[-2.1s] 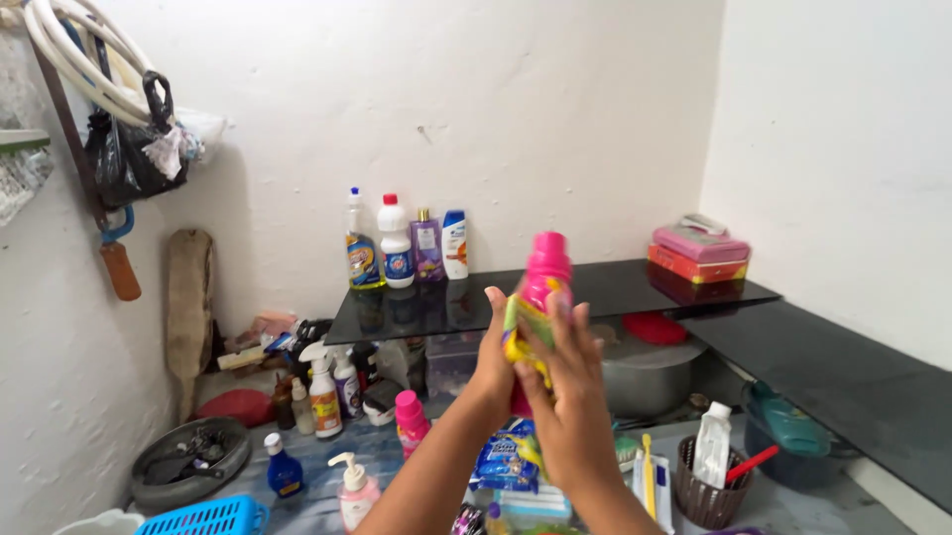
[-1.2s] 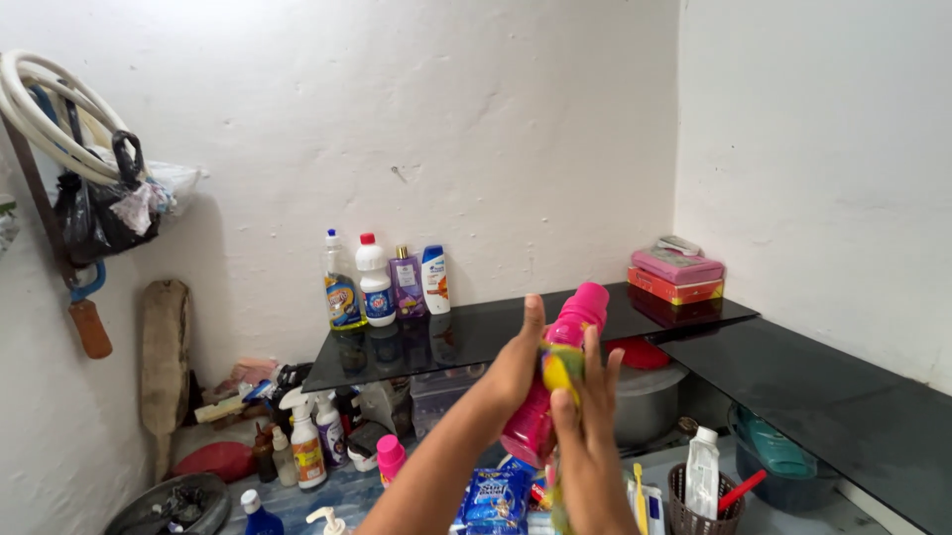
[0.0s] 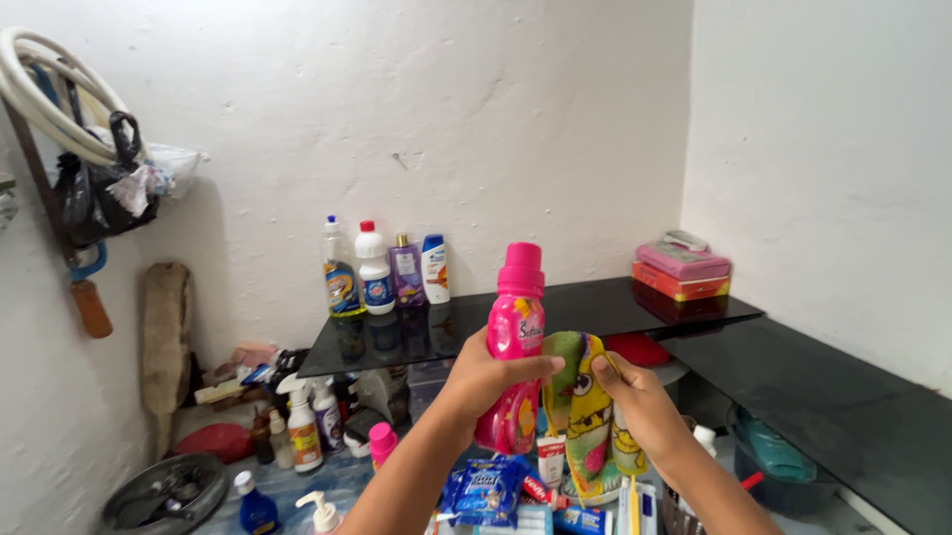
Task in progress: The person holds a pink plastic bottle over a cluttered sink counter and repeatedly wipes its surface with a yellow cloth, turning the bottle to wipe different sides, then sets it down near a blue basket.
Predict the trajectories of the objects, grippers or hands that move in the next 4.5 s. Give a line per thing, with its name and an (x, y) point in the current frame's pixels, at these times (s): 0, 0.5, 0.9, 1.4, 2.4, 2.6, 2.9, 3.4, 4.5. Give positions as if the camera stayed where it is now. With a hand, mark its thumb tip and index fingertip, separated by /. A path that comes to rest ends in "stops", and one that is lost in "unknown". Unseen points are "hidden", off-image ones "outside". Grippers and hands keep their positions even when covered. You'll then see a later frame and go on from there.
large pink plastic bottle: (515, 349) (476, 357) (476, 362) (509, 410) (473, 376) (458, 352) (490, 375) (521, 412) (511, 428)
yellow patterned cloth: (589, 413) (560, 418) (490, 458) (537, 441) (494, 393) (486, 418) (528, 402) (545, 416) (522, 383)
left hand: (557, 365)/(534, 343) (494, 330)/(498, 346) (461, 318)/(494, 336) (504, 394)/(508, 377) (477, 374)/(468, 360) (450, 346)/(461, 344) (504, 413)/(467, 377) (498, 422)/(500, 400) (485, 426)/(491, 409)
right hand: (599, 360)/(575, 369) (590, 362)/(567, 369) (473, 460)/(498, 401) (535, 421)/(540, 391) (490, 354)/(496, 327) (479, 387)/(482, 372) (536, 393)/(519, 390) (545, 406)/(538, 395) (533, 416)/(518, 379)

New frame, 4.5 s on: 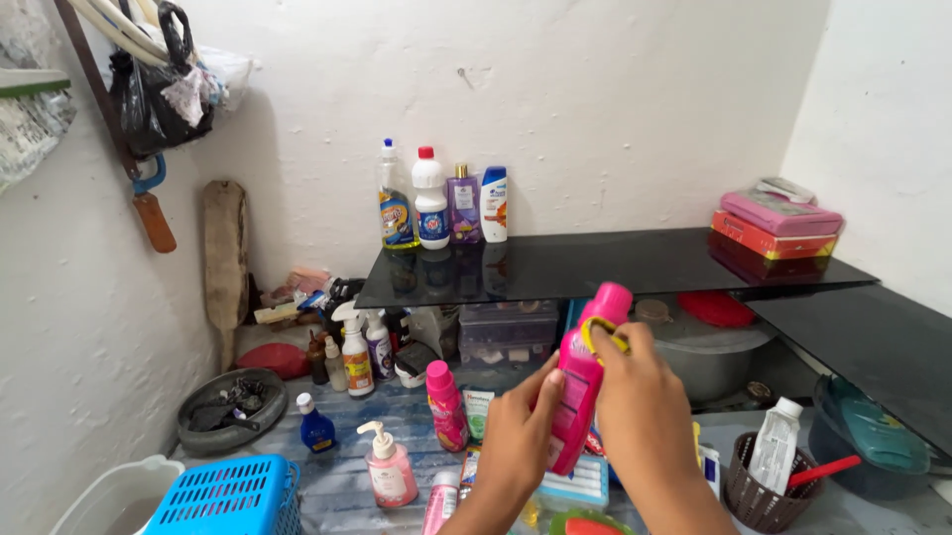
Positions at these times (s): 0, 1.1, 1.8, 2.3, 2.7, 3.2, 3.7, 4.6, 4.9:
large pink plastic bottle: (583, 379) (470, 297) (331, 384) (296, 457) (321, 475) (304, 456) (286, 474) (251, 493) (259, 480)
yellow patterned cloth: (599, 334) (489, 366) (332, 481) (393, 500) (402, 454) (274, 418) (301, 458) (269, 482) (251, 432)
left hand: (557, 375)/(559, 357) (441, 310)/(476, 315) (305, 387)/(344, 391) (286, 496)/(292, 455) (287, 524)/(312, 452) (309, 495)/(309, 438) (313, 456)/(314, 432) (281, 470)/(291, 433) (285, 485)/(299, 452)
right hand: (610, 370)/(594, 329) (481, 385)/(494, 335) (329, 474)/(339, 422) (434, 464)/(431, 447) (443, 431)/(438, 412) (246, 419)/(260, 384) (243, 400)/(272, 388) (207, 425)/(240, 400) (218, 451)/(230, 425)

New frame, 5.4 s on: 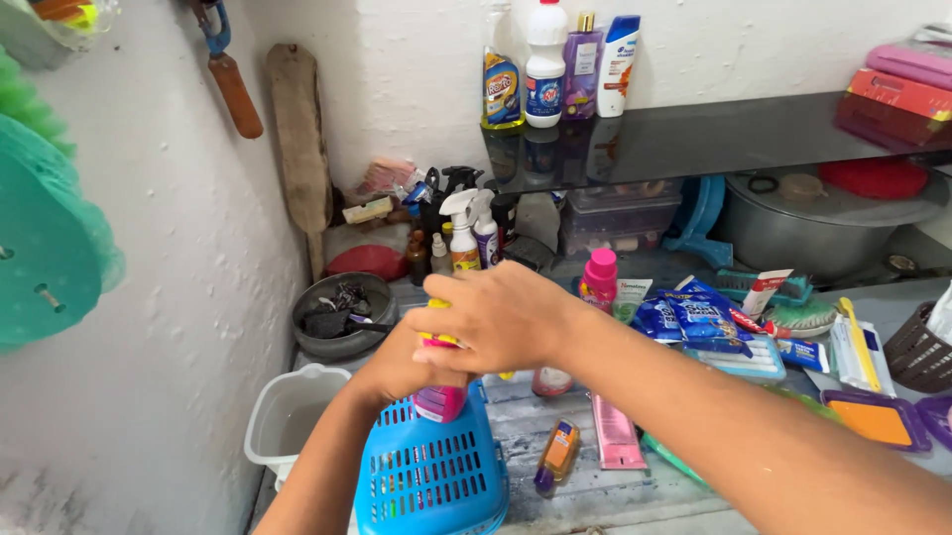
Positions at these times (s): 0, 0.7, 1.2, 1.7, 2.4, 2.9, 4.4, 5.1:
large pink plastic bottle: (440, 386) (435, 397) (427, 358) (431, 391) (432, 385) (436, 351) (438, 342) (495, 330)
yellow patterned cloth: (440, 320) (392, 307) (539, 340) (482, 280) (495, 285) (476, 359) (455, 283) (582, 315)
left hand: (467, 380)/(475, 347) (457, 359)/(440, 295) (454, 359)/(451, 342) (446, 365)/(443, 315) (443, 370)/(441, 316) (466, 360)/(462, 333) (459, 352)/(461, 317) (507, 290)/(495, 288)
right hand: (421, 359)/(427, 331) (383, 309)/(412, 293) (482, 296)/(499, 286) (365, 321)/(389, 305) (369, 302)/(396, 297) (457, 293)/(457, 273) (438, 252)/(433, 231) (626, 261)/(582, 269)

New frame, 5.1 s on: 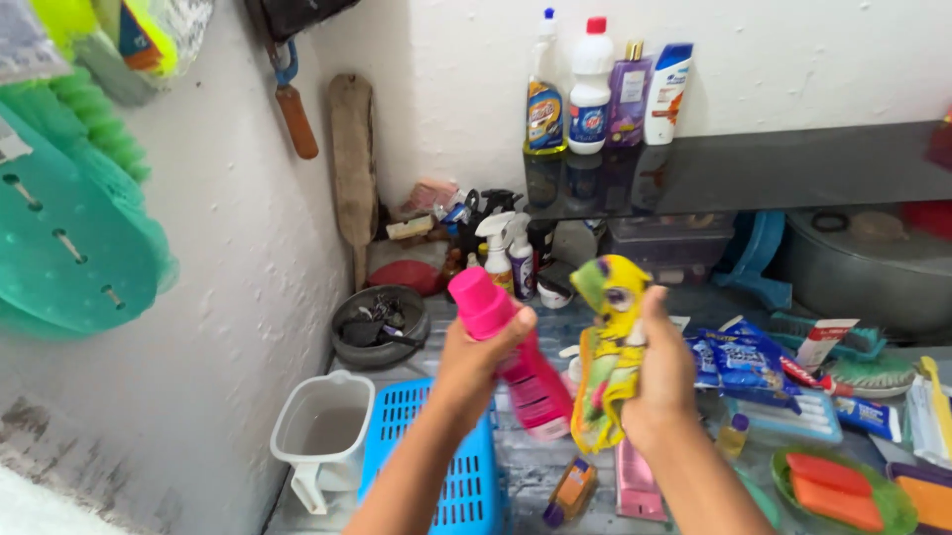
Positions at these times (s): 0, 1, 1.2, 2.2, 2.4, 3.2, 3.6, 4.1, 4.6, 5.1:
large pink plastic bottle: (513, 357) (898, 308) (915, 327) (918, 340) (829, 304) (788, 292) (788, 313) (762, 274) (611, 320) (483, 356)
yellow patterned cloth: (608, 349) (855, 416) (911, 470) outside (933, 277) (769, 409) (813, 433) (809, 330) (624, 450) (564, 425)
left hand: (527, 318)/(518, 314) outside/(887, 259) outside/(930, 267) outside/(927, 287) (872, 271)/(843, 271) (787, 221)/(766, 222) (792, 288)/(732, 270) (764, 237)/(759, 215) (610, 293)/(611, 286) (499, 378)/(490, 325)
right hand: (658, 297)/(613, 302) (950, 334)/(870, 322) outside/(881, 353) outside outside/(917, 288) (830, 317)/(767, 311) (943, 372)/(873, 353) (867, 294)/(829, 239) (637, 379)/(622, 352) (581, 367)/(563, 354)

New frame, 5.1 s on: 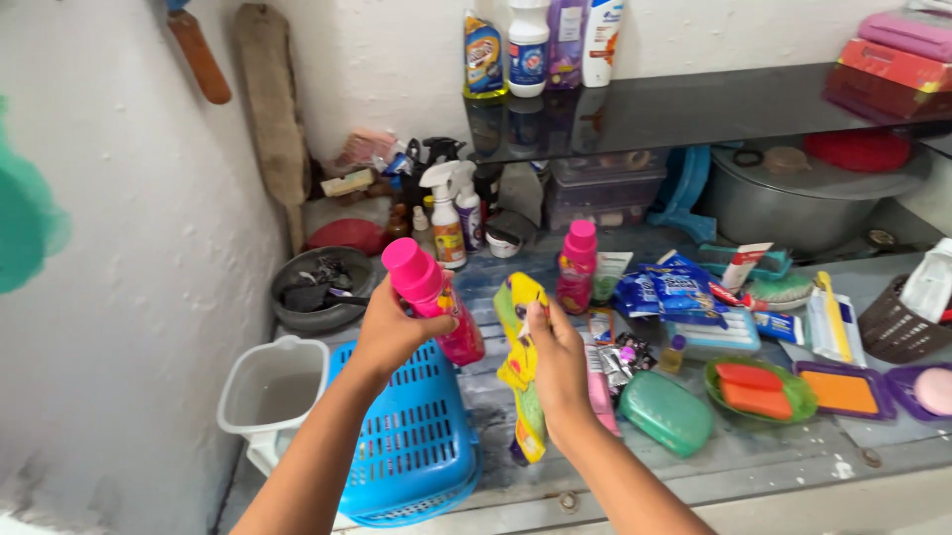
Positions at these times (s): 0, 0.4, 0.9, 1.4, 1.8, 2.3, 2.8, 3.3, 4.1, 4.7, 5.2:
large pink plastic bottle: (437, 305) (426, 304) (423, 322) (423, 291) (417, 312) (411, 318) (415, 327) (405, 314) (405, 299) (405, 288) (403, 296)
yellow patterned cloth: (522, 361) (456, 279) (489, 329) (451, 241) (454, 307) (440, 304) (423, 323) (414, 321) (407, 343) (425, 351) (424, 376)
left hand: (455, 324)/(442, 273) (441, 327)/(433, 280) (404, 319)/(396, 307) (440, 282)/(429, 238) (423, 290)/(427, 259) (408, 299)/(414, 257) (415, 306)/(418, 262) (405, 310)/(411, 274) (401, 207)/(424, 212) (419, 220)/(430, 224) (417, 201)/(416, 214)
right hand: (535, 304)/(516, 295) (461, 229)/(449, 209) (505, 283)/(495, 270) (436, 193)/(438, 172) (370, 242)/(381, 224) (352, 251)/(365, 236) (345, 258)/(355, 245) (354, 211)/(378, 226) (414, 279)/(424, 249) (421, 286)/(424, 238) (428, 289)/(419, 238)

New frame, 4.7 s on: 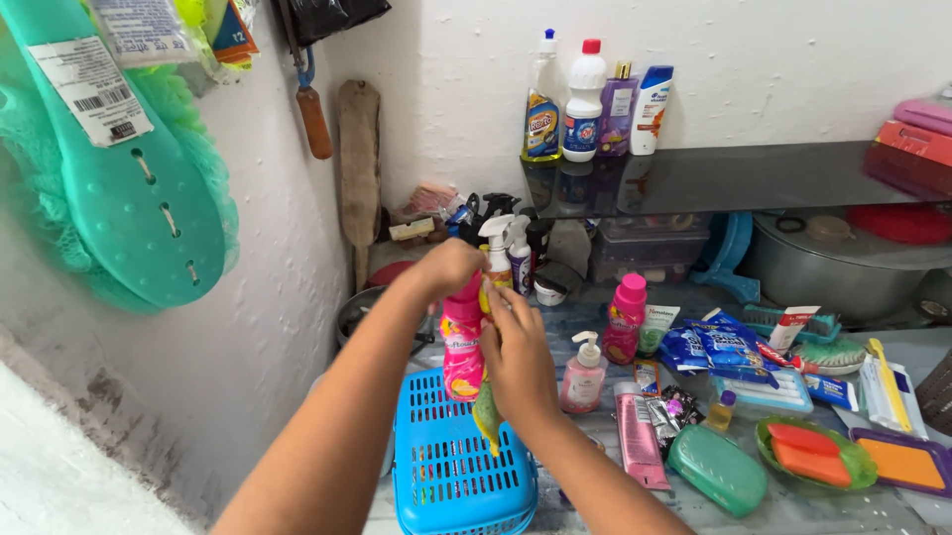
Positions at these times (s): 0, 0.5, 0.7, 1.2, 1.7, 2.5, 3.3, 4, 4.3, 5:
large pink plastic bottle: (464, 330) (462, 338) (467, 334) (463, 343) (441, 344) (430, 342) (462, 335) (471, 342) (469, 343) (453, 347)
yellow patterned cloth: (486, 389) (484, 413) (506, 399) (483, 440) (490, 429) (468, 408) (475, 383) (507, 431) (495, 362) (494, 409)
left hand: (482, 269)/(490, 273) (482, 252)/(478, 263) (491, 265)/(485, 270) (494, 270)/(495, 279) (449, 272)/(461, 282) (434, 273)/(442, 283) (475, 257)/(471, 269) (488, 262)/(484, 267) (486, 259)/(484, 259) (453, 270)/(473, 297)
right hand: (485, 328)/(491, 285) (491, 331)/(486, 285) (496, 306)/(490, 279) (495, 375)/(485, 343) (483, 372)/(477, 334) (468, 350)/(457, 303) (492, 336)/(491, 312) (503, 363)/(493, 347) (502, 336)/(494, 311) (492, 349)/(476, 322)

